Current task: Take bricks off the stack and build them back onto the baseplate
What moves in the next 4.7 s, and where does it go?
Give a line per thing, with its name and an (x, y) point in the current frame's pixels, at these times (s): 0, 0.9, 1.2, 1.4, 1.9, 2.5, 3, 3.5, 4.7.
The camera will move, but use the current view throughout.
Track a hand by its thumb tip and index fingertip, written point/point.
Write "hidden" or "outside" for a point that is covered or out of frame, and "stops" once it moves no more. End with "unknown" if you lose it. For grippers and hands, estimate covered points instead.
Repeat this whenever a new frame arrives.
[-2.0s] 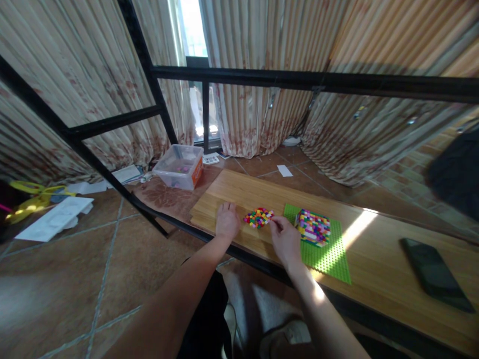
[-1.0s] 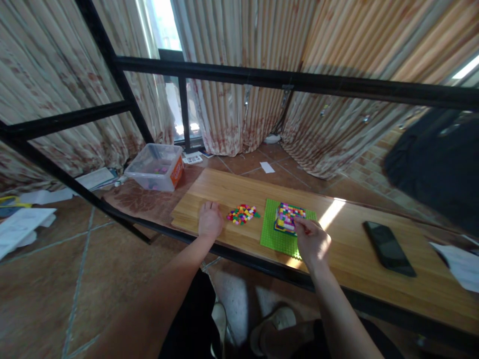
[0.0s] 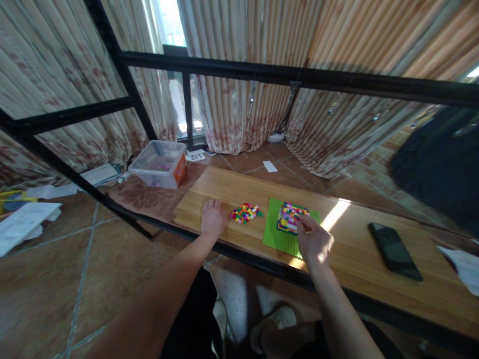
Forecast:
small light-colored brick: hidden hidden hidden hidden hidden (243, 222) (274, 228) (299, 222) (300, 222)
right hand: (298, 221)/(297, 218) (298, 217)/(301, 218) (299, 218)/(302, 217) (298, 219)/(302, 217) (253, 225)/(250, 223) (245, 223)/(243, 222) (276, 230)/(273, 229) (302, 221)/(299, 222) (302, 219)/(305, 217)

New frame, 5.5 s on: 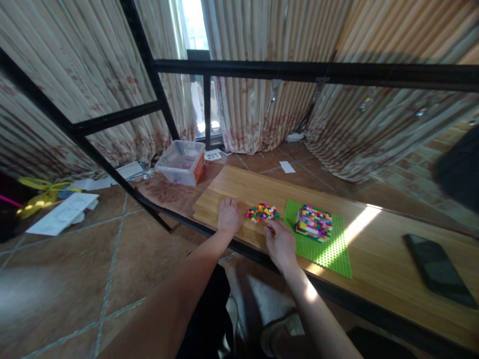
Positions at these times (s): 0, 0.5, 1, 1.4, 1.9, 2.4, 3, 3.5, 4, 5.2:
small toy brick: hidden (257, 220) (267, 226) (323, 231) (321, 225) (321, 226) (322, 227) (321, 225) hidden hidden
right hand: (267, 227)/(262, 221) (258, 222)/(255, 221) (269, 228)/(265, 226) (324, 234)/(322, 234) (323, 226)/(319, 224) (323, 225)/(319, 224) (323, 223)/(325, 222) (321, 223)/(323, 222) (261, 212)/(266, 201) (260, 212)/(259, 214)

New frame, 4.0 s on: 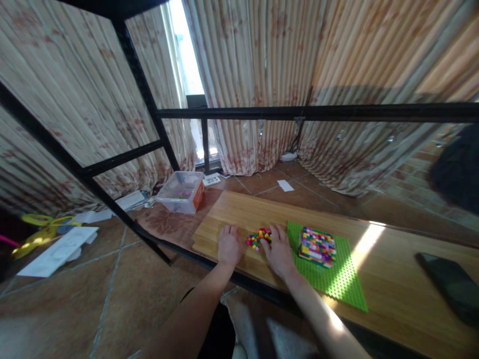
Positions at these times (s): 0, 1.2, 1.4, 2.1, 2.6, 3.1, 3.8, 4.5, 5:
small purple brick: hidden hidden hidden (268, 239) (335, 257) (329, 252) (326, 251) hidden hidden
right hand: (262, 238)/(267, 226) (262, 239)/(261, 241) (268, 241)/(266, 240) (268, 242)/(265, 241) (336, 260)/(333, 259) (331, 252)/(329, 250) (328, 249)/(330, 246) (307, 256)/(303, 252) (268, 252)/(263, 253)

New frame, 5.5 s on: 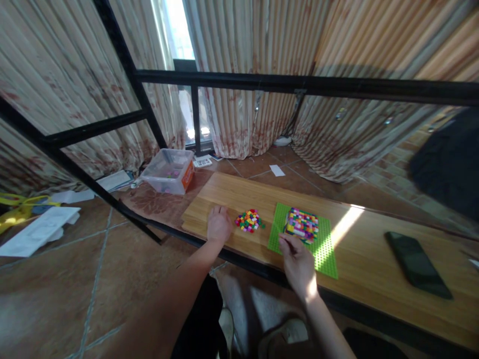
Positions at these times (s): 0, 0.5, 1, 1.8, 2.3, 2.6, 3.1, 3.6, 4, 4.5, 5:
small toy brick: (281, 236) (319, 232) (315, 229) (317, 231) (315, 231) (314, 230) hidden hidden hidden hidden hidden
small green brick: (262, 224) (262, 224) (262, 224) (262, 224) (262, 224) (262, 224) (262, 224) (262, 226) (294, 239) (319, 231) (314, 232)
right hand: (283, 240)/(279, 237) (320, 236)/(318, 234) (316, 230)/(313, 231) (315, 230)/(317, 230) (314, 229)/(317, 230) (315, 228)/(317, 229) (270, 234)/(268, 231) (265, 228)/(263, 229) (297, 244)/(295, 241) (318, 232)/(316, 232) (314, 232)/(315, 230)

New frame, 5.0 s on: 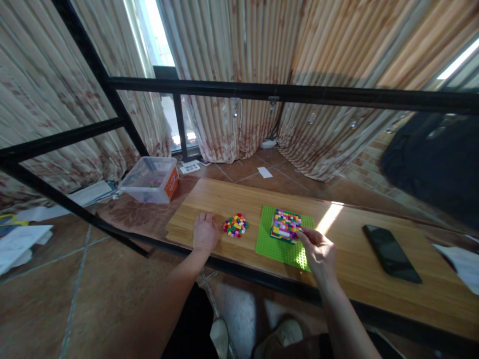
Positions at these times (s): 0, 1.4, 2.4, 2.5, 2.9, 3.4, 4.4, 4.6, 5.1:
small toy brick: hidden hidden hidden hidden (243, 236) (243, 234) (246, 233) (246, 232) (305, 241)
right hand: (298, 233)/(300, 231) (302, 229)/(301, 229) (243, 233)/(240, 232) (244, 235)/(242, 235) (244, 238)/(243, 235) (245, 237)/(241, 237) (248, 235)/(244, 235) (249, 234)/(244, 232) (304, 243)/(304, 241)

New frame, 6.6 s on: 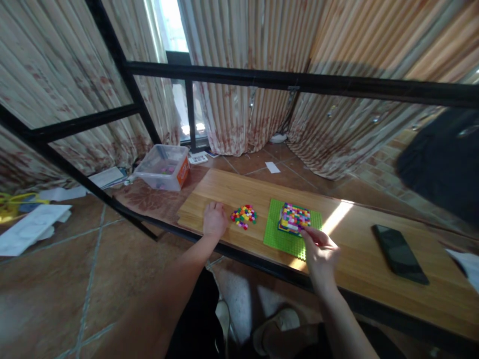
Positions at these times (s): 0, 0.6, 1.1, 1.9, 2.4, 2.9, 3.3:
right hand: (302, 231)/(303, 229) (243, 227)/(241, 226) (246, 227)/(244, 226) (249, 230)/(244, 228) (253, 229)/(248, 226) (255, 234)/(247, 229) (254, 232)/(248, 224)

